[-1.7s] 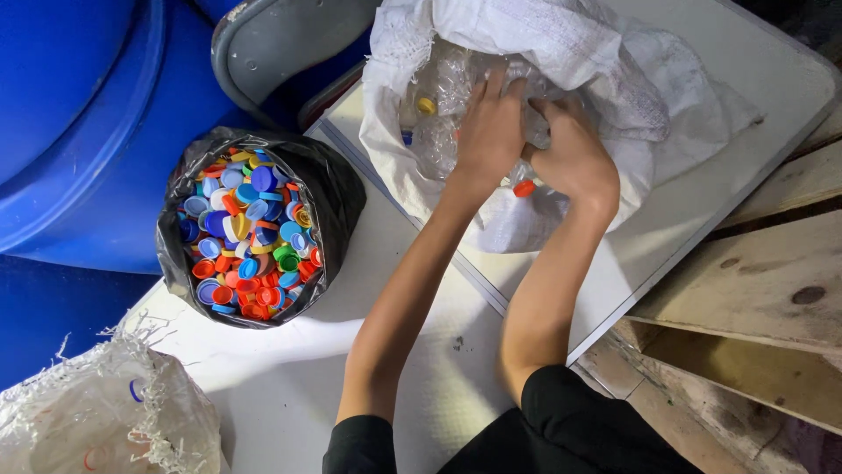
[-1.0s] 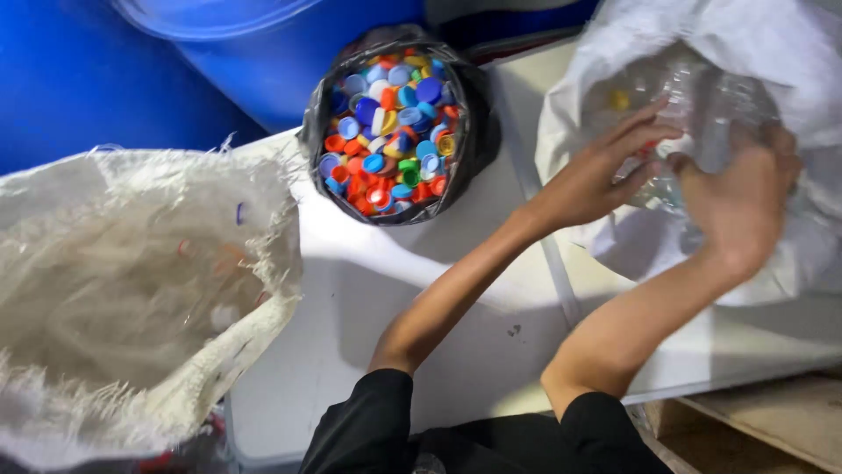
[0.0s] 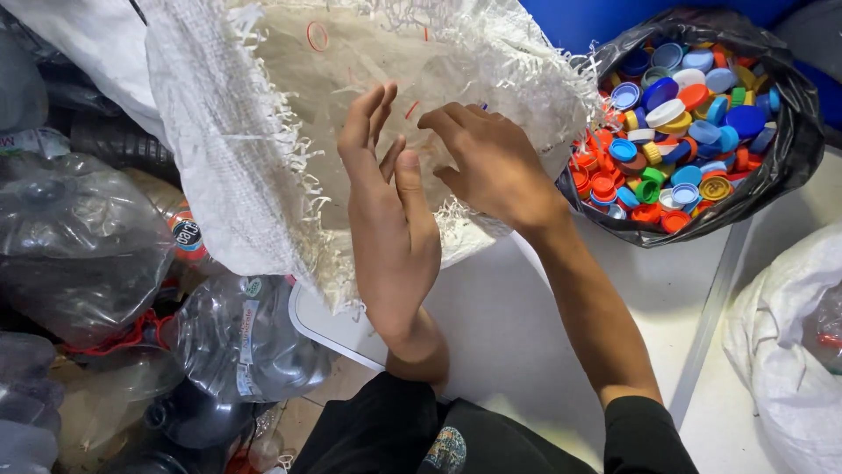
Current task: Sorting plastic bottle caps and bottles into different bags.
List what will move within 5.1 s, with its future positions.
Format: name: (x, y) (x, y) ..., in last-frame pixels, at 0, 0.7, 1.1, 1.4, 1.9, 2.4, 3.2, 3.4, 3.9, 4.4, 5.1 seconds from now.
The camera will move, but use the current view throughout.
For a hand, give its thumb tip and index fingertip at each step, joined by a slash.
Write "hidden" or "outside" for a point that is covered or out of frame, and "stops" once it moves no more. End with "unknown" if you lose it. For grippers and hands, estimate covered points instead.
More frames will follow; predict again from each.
clear crushed plastic bottle with orange neck ring: hidden (805, 228) outside (775, 206) (752, 191) (707, 133) (687, 107) (692, 111) (702, 143) (705, 141) (717, 151)
left hand: (403, 150)/(370, 99) (723, 258)/(778, 192) (781, 246)/(830, 189) (719, 220)/(786, 153) (708, 216)/(776, 141) (682, 158)/(726, 97) (674, 130)/(701, 72) (671, 138)/(710, 68) (690, 161)/(729, 103) (686, 164)/(726, 105) (712, 158)/(735, 113)
right hand: (439, 171)/(423, 124) (736, 225)/outside outside (764, 204)/outside (725, 213)/(825, 147) (729, 204)/(744, 177) (620, 194)/(633, 189) (651, 182)/(667, 176) (802, 182)/(822, 168) (760, 204)/(773, 175) (768, 194)/(781, 171)

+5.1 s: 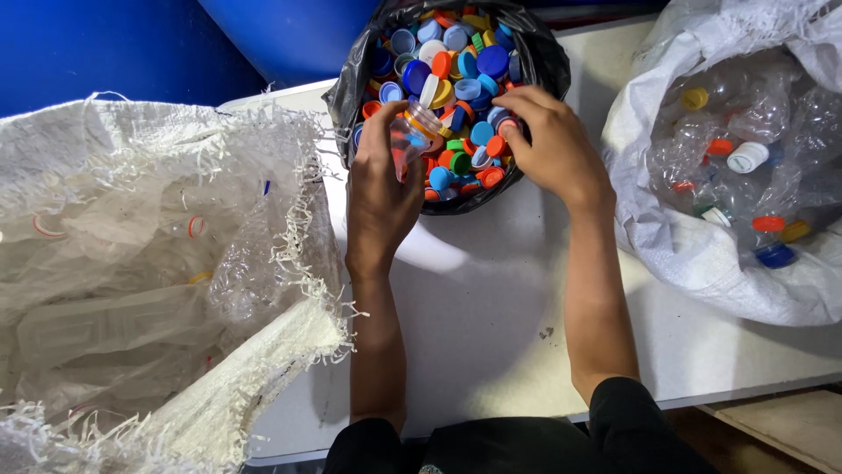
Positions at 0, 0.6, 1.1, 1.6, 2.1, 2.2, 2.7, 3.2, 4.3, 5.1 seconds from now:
clear crushed plastic bottle with orange neck ring: (413, 136) (399, 132) (392, 134) (397, 131) (407, 143) (410, 146) (425, 158) (429, 168) (442, 203) (462, 201)
large yellow bottle cap: (441, 93) (441, 93) (441, 93) (438, 90) (426, 120) (436, 126) (453, 143) (458, 142) (477, 197) (496, 210)
left hand: (415, 143)/(398, 99) (401, 153)/(388, 101) (392, 155)/(382, 102) (395, 153)/(385, 102) (409, 160)/(404, 107) (412, 166)/(412, 109) (433, 178)/(431, 123) (433, 169)/(439, 129) (462, 224)/(468, 164) (484, 213)/(489, 178)
right hand: (503, 123)/(497, 98) (460, 135)/(447, 103) (431, 144)/(434, 111) (443, 123)/(448, 83) (441, 136)/(432, 105) (449, 141)/(440, 113) (460, 166)/(452, 128) (451, 160)/(458, 127) (436, 205)/(479, 146) (452, 229)/(423, 168)

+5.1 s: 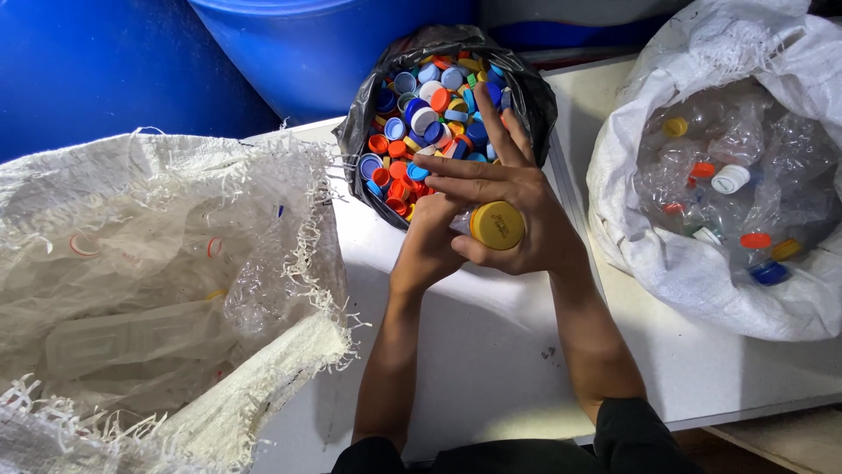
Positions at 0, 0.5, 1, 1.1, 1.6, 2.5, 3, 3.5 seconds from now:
clear crushed plastic bottle with orange neck ring: (467, 221) (467, 211) (441, 203) (440, 212) (442, 196) (820, 145) (778, 164) (755, 153)
large yellow bottle cap: (497, 225) (492, 215) (462, 199) (476, 213) (476, 203) outside (747, 203) hidden
left hand: (488, 231)/(491, 198) (491, 199)/(471, 171) (467, 205)/(420, 173) (474, 223)/(417, 172) (470, 196)/(429, 188) (620, 226)/(612, 143) (749, 226)/(782, 128) (732, 234)/(768, 192)
right hand: (457, 243)/(429, 188) (449, 223)/(430, 170) (432, 211)/(438, 145) (440, 235)/(432, 171) (435, 199)/(435, 179) (819, 136)/outside (781, 166)/outside unknown

